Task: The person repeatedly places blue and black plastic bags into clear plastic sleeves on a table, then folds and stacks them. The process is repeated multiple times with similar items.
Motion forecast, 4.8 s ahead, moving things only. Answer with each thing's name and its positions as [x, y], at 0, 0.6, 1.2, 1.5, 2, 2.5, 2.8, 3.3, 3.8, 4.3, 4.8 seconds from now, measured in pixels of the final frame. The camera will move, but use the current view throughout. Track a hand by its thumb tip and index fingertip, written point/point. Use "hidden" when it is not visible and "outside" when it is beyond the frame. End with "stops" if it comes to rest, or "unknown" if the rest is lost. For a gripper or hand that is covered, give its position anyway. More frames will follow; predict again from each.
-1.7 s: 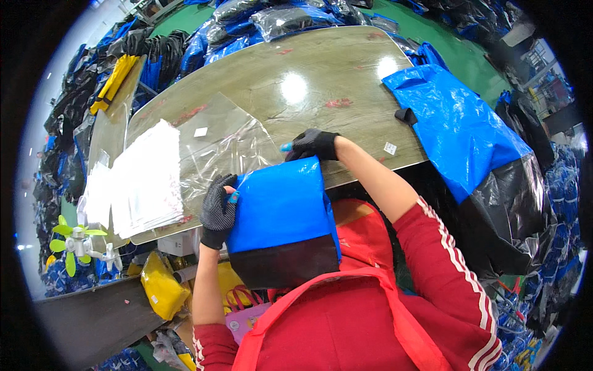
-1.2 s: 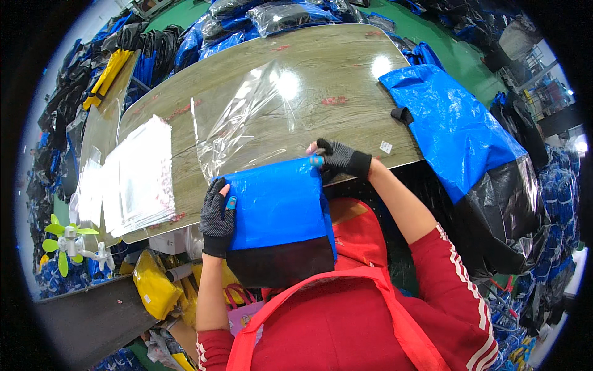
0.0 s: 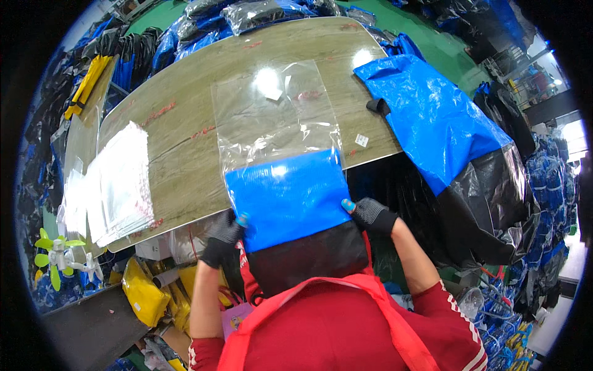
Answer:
blue and black plastic bag: [296, 218] [299, 215] [296, 211] [261, 137] [296, 148] [288, 52] [286, 86] [288, 90] [289, 97] [279, 61] [296, 203]
clear plastic sleeve: [276, 134] [288, 151] [288, 182] [245, 126] [285, 141] [260, 36] [276, 84] [286, 96] [287, 105] [277, 49] [292, 185]
left hand: [244, 208]/[238, 202] [265, 259]/[263, 247] [269, 263]/[262, 240] [267, 211]/[270, 206] [286, 176]/[293, 119] [268, 141]/[261, 124] [296, 182]/[285, 150] [223, 123]/[199, 93] [183, 101]/[195, 89] [103, 68]/[125, 58] [216, 122]/[227, 126]
right hand: [340, 199]/[346, 208] [345, 250]/[341, 230] [342, 253]/[340, 227] [334, 191]/[344, 145] [328, 174]/[347, 136] [398, 102]/[380, 85] [347, 127]/[376, 63] [405, 84]/[401, 57] [374, 67]/[366, 61] [403, 4]/outside [320, 96]/[326, 91]

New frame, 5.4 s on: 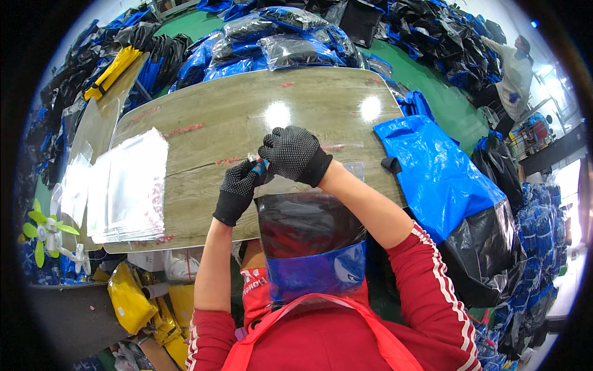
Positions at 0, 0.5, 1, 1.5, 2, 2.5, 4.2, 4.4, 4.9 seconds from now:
blue and black plastic bag: [311, 245] [315, 245] [313, 247] [309, 242] [319, 244] [299, 176] hidden hidden hidden
clear plastic sleeve: [310, 229] [313, 231] [311, 234] [308, 231] [320, 242] [300, 173] hidden hidden hidden
blue and black plastic bag: [449, 195] [449, 195] [449, 195] [449, 195] [449, 195] [458, 199] [259, 186] [281, 180] [259, 172]
left hand: [261, 164]/[267, 162] [257, 159]/[271, 158] [255, 163]/[266, 163] [233, 162]/[244, 163] [249, 197]/[256, 178] [254, 120]/[257, 119] [261, 163]/[254, 137] [270, 178]/[263, 152] [354, 195]/[371, 180]
right hand: [270, 161]/[271, 155] [336, 120]/[329, 110] [319, 128]/[319, 123] [359, 153]/[347, 151] [372, 210]/[368, 191] [409, 165]/[410, 163] [375, 146]/[380, 153] [411, 163]/[411, 168] [370, 134]/[376, 135]

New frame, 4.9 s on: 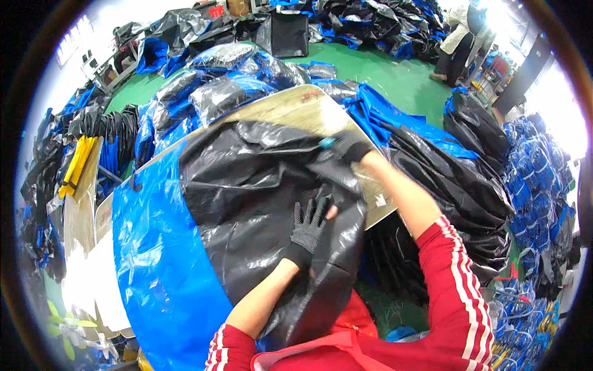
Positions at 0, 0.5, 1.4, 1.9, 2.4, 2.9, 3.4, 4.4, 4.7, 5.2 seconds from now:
blue and black plastic bag: [222, 237] [228, 232] [249, 238] [223, 255] [277, 252] [262, 265] [265, 263] [277, 267] [287, 242] [289, 235]
left hand: [324, 224]/[334, 204] [308, 215]/[292, 180] [317, 208]/[303, 180] [253, 276]/[234, 247] [270, 208]/[258, 184] [119, 240]/[117, 239] [178, 249]/[161, 237] [121, 259]/[112, 241] [256, 252]/[246, 217] [316, 231]/[311, 196]
right hand: [319, 157]/[327, 154] [299, 135]/[302, 133] [375, 237]/[373, 224] [231, 95]/[240, 69] [367, 244]/[362, 233] [383, 220]/[377, 213] [362, 231]/[354, 211] [346, 266]/[349, 246] [333, 194]/[334, 159] [353, 172]/[356, 151]

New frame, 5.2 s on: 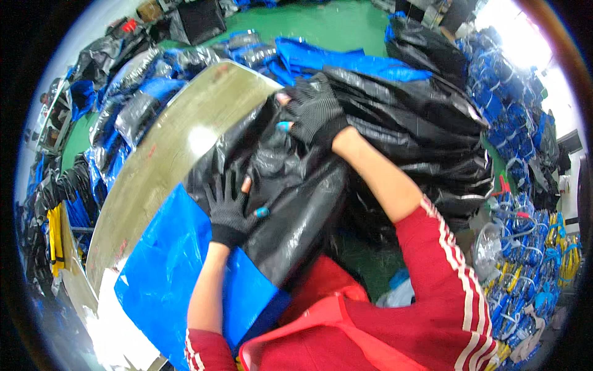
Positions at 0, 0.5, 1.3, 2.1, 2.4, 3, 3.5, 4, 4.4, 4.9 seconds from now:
blue and black plastic bag: [232, 227] [241, 237] [245, 243] [212, 261] [221, 246] [223, 230] [227, 224] [223, 220] [202, 258] [206, 264]
left hand: [265, 209]/[247, 176] [266, 196]/[253, 170] [241, 248]/[243, 224] [148, 349]/[155, 347] [147, 322]/[141, 330] [225, 231]/[211, 206] [209, 192]/[209, 187] [272, 199]/[248, 166] [273, 190]/[250, 170] [222, 246]/[197, 225]
right hand: [279, 135]/[277, 112] [331, 208]/[318, 205] [264, 164]/[259, 154] [273, 148]/[273, 136] [270, 156]/[277, 143] [263, 185]/[246, 172] [281, 137]/[287, 120] [328, 131]/[351, 117] [228, 230]/[212, 213] [230, 257]/[211, 226]

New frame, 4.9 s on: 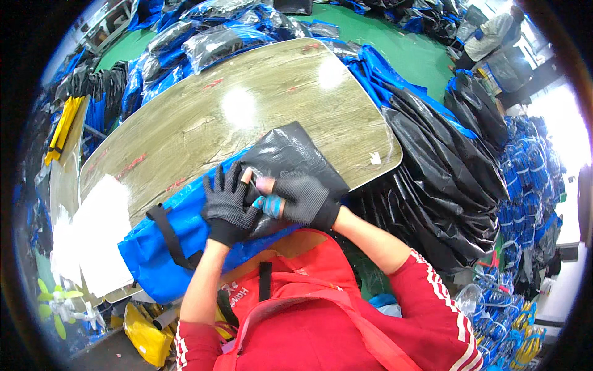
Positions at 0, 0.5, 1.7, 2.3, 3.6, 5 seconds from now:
blue and black plastic bag: [236, 209] [234, 215] [278, 177] [286, 195] [286, 163] [237, 266]
clear plastic sleeve: hidden hidden hidden hidden [157, 217] [176, 209]
left hand: [262, 198]/[247, 167] [190, 226]/[180, 200] [323, 153]/[313, 140] [276, 154]/[278, 140] [220, 212]/[212, 210] [203, 243]/[199, 240]
right hand: [268, 211]/[259, 174] [241, 201]/[245, 164] [253, 261]/[245, 243] [325, 214]/[319, 194] [332, 169]/[328, 155] [248, 181]/[251, 186]

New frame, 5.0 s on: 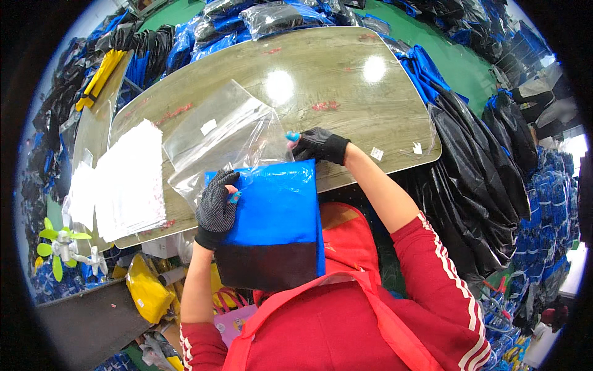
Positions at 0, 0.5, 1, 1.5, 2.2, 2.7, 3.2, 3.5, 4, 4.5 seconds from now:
blue and black plastic bag: [269, 224] [268, 223] [267, 222] [268, 225] [304, 222] [296, 222] [315, 219] [303, 197] [315, 158] [346, 95]
clear plastic sleeve: [230, 148] [244, 127] [246, 132] [246, 140] [286, 144] [284, 175] [304, 176] [291, 176] [308, 155] [326, 76]
clear plastic sleeve: [228, 146] [242, 124] [245, 127] [244, 127] [259, 128] stops
left hand: [238, 195]/[235, 191] [221, 195]/[212, 180] [210, 193]/[213, 184] [231, 217]/[226, 202] [249, 193]/[247, 184] [249, 230]/[249, 213] [277, 244]/[274, 222] [282, 261]/[278, 236] [285, 187]/[275, 138] [319, 143]/[272, 119]
right hand: [295, 144]/[296, 151] [308, 166]/[308, 164] [314, 177]/[320, 176] [300, 209]/[301, 185] [334, 182]/[335, 169] [349, 245]/[344, 229] [354, 237]/[352, 202] [360, 243]/[355, 215] [354, 193]/[369, 154] [415, 148]/[410, 129]

